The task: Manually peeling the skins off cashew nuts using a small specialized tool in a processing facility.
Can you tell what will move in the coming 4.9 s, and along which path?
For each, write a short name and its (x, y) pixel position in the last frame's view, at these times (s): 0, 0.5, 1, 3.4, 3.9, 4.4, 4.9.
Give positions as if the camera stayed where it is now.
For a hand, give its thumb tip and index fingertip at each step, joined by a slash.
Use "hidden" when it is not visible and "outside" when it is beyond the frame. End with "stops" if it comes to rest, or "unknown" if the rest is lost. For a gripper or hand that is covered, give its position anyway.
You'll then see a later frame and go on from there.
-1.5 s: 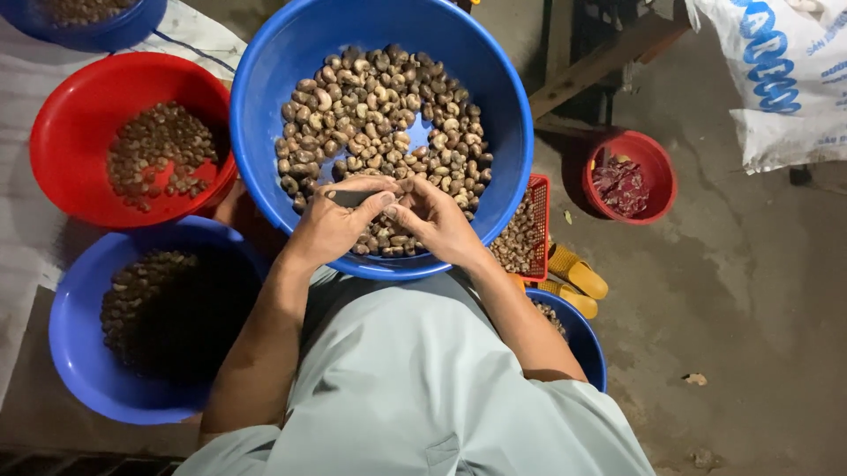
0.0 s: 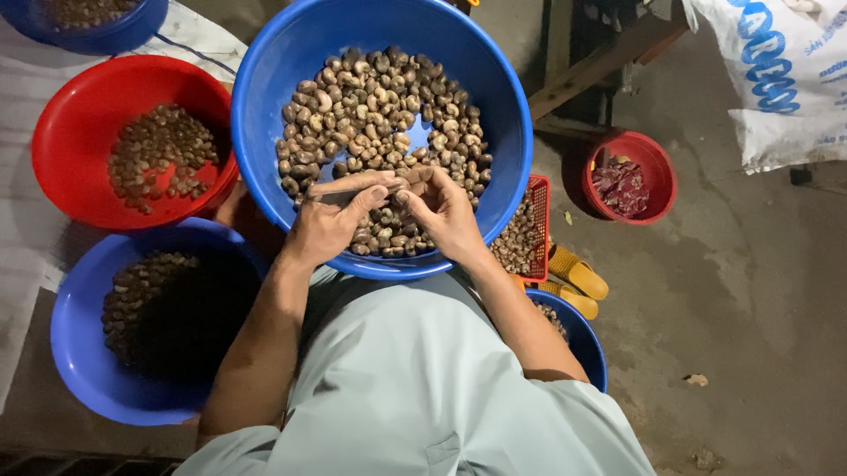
small dark peeling knife: (341, 198) (340, 193) (342, 205) hidden (366, 190) (345, 191) (366, 194)
right hand: (402, 194)/(402, 181) (406, 192)/(413, 181) (401, 200)/(408, 174) (357, 189)/(345, 157) (455, 198)/(465, 168) (551, 299)/(557, 293) (560, 178)/(571, 164)

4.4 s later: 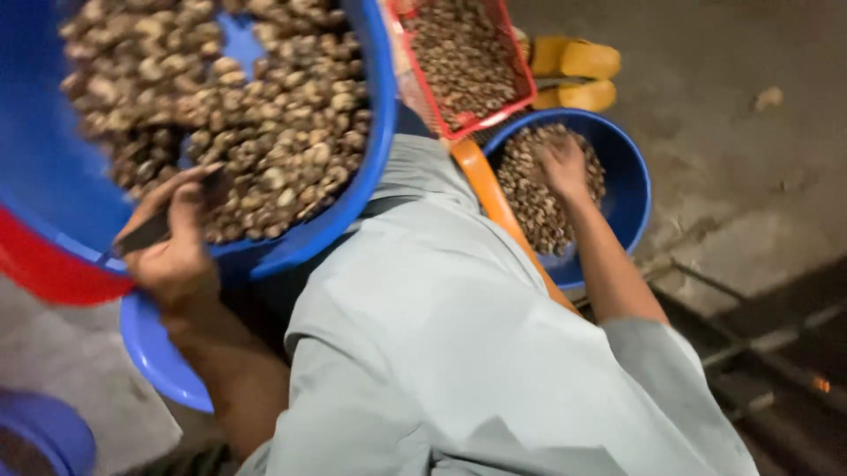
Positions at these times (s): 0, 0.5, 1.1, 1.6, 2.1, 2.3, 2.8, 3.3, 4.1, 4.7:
small dark peeling knife: (161, 222) (176, 217) (142, 230) (134, 225) (129, 247) (125, 242) (130, 246) (147, 237) (156, 235) (116, 248)
cashew nut: hidden hidden hidden (207, 119) (198, 145) (177, 165) (215, 150) hidden hidden hidden
left hand: (190, 193)/(193, 177) (202, 188)/(207, 169) (157, 201)/(164, 175) (148, 192)/(159, 166) (140, 202)/(148, 175) (134, 202)/(148, 178) (144, 205)/(155, 185) (160, 209)/(159, 183) (172, 210)/(176, 185) (120, 215)/(129, 180)
right hand: (541, 147)/(550, 134) (398, 39)/(390, 11) (249, 121)/(181, 90) (217, 128)/(208, 114) (195, 144)/(189, 126) (194, 151)/(185, 131) (214, 145)/(202, 125) (506, 128)/(495, 120) (214, 100)/(183, 88) (199, 139)/(166, 115)

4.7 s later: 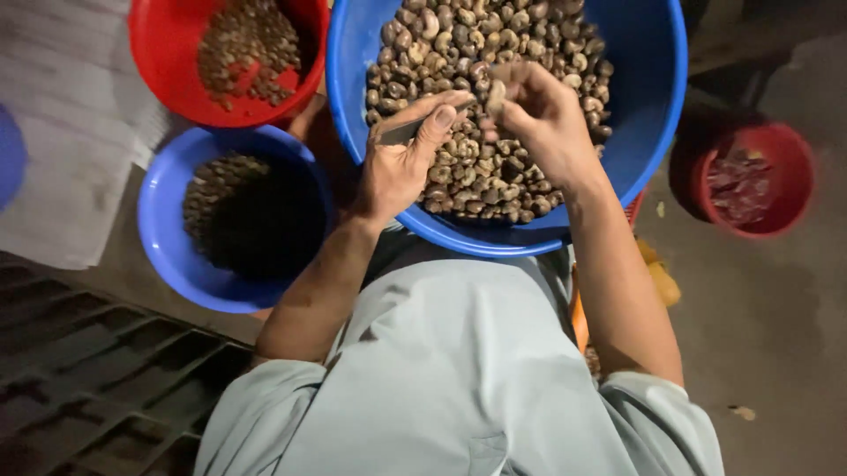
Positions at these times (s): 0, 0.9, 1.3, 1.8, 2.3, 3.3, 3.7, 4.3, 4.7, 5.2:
small dark peeling knife: (408, 131) (416, 150) (417, 142) (420, 141) (416, 131) (406, 123) (401, 127) (406, 128) (414, 132) (415, 136)
cashew nut: (495, 97) (490, 130) (530, 131) hidden hidden hidden hidden hidden hidden hidden
cashew nut: hidden hidden hidden hidden hidden (471, 83) (470, 99) (481, 102) (491, 98) (489, 108)
left hand: (451, 116)/(467, 99) (469, 139)/(484, 123) (467, 135)/(477, 121) (466, 129)/(474, 117) (457, 117)/(465, 99) (448, 95)/(462, 83) (444, 104)/(459, 88) (450, 107)/(469, 91) (458, 111)/(479, 95) (461, 114)/(478, 97)
right hand: (496, 107)/(490, 75) (490, 147)/(493, 112) (520, 150)/(535, 116) (622, 281)/(628, 279) (650, 146)/(655, 119) (481, 90)/(478, 100) (479, 112)/(472, 99) (484, 120)/(481, 113) (490, 117)/(485, 109) (479, 125)/(488, 113)

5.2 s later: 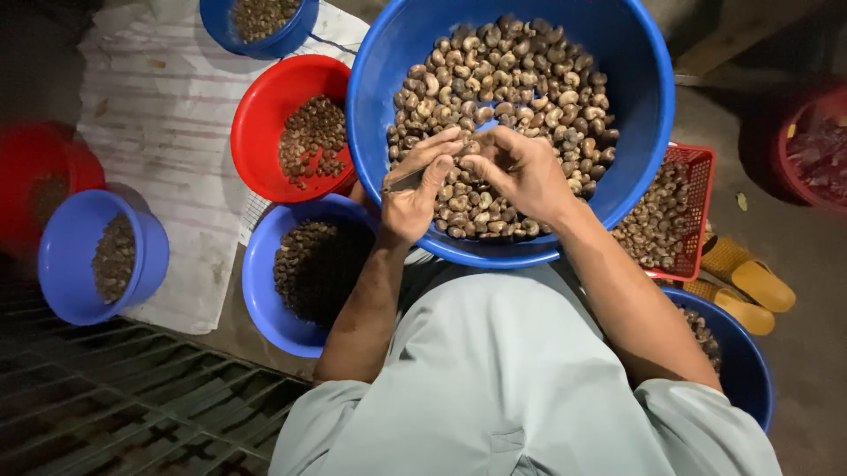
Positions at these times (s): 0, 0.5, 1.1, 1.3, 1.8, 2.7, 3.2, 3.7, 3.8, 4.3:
cashew nut: hidden hidden hidden hidden hidden hidden (467, 142) (458, 156) stops
left hand: (443, 155)/(456, 139) (449, 156)/(462, 139) (446, 158)/(460, 147) (449, 156)/(462, 148) (445, 168)/(454, 155) (442, 167)/(451, 150) (428, 158)/(438, 142) (423, 160)/(442, 146) stops
right hand: (467, 160)/(473, 149) (476, 159)/(467, 132) (488, 150)/(479, 130) (577, 142)/(572, 131) (680, 305)/(691, 305) (508, 123)/(507, 110) (468, 150)/(468, 142) (473, 162)/(470, 142) (472, 162)/(470, 143) (474, 162)/(478, 151)

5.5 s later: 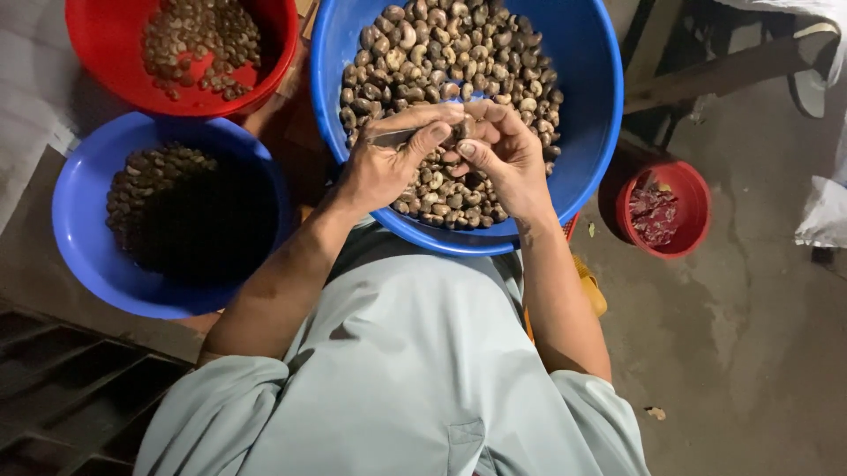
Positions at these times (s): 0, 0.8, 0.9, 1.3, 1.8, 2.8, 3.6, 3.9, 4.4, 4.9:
left hand: (446, 130)/(464, 122) (449, 134)/(462, 131) (449, 134)/(464, 130) (440, 126)/(452, 118) (436, 124)/(447, 115) (441, 117)/(447, 110) (443, 114)/(460, 108) (452, 123)/(467, 116) (451, 123)/(462, 119) (448, 123)/(460, 122)
right hand: (466, 140)/(468, 105) (461, 145)/(469, 109) (462, 146)/(470, 112) (580, 182)/(589, 168) (556, 300)/(564, 297) (452, 95)/(453, 83) (474, 122)/(466, 91) (468, 132)/(464, 95) (467, 134)/(462, 101) (454, 140)/(456, 105)

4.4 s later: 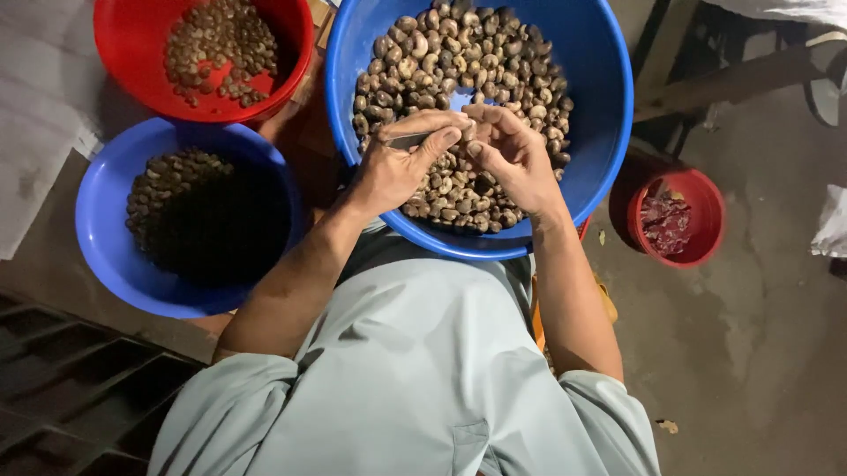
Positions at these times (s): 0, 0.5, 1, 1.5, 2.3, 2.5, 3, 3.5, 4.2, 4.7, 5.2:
small dark peeling knife: (410, 140) (410, 139) (415, 143) (416, 140) (411, 140) (409, 140) (410, 132) (410, 126) (407, 119) (404, 123) (399, 132)
cashew nut: (468, 130) (468, 132) (473, 134) (472, 134) (468, 131) (469, 130) (472, 127) (471, 120) (470, 120) (468, 121) (475, 114)
left hand: (458, 132)/(469, 128) (455, 132)/(467, 131) (459, 135)/(468, 131) (462, 135)/(468, 131) (464, 136)/(471, 130) (458, 129)/(470, 123) (457, 122)/(471, 118) (460, 121)/(468, 122) (456, 111)/(464, 112) (456, 116)/(464, 116) (447, 120)/(464, 115)
right hand: (475, 143)/(470, 110) (462, 149)/(464, 114) (459, 147)/(463, 118) (453, 151)/(461, 120) (462, 147)/(464, 112) (459, 146)/(464, 108) (458, 144)/(464, 106) (462, 136)/(467, 99) (461, 136)/(464, 104) (466, 128)/(466, 97) (483, 128)/(471, 91)

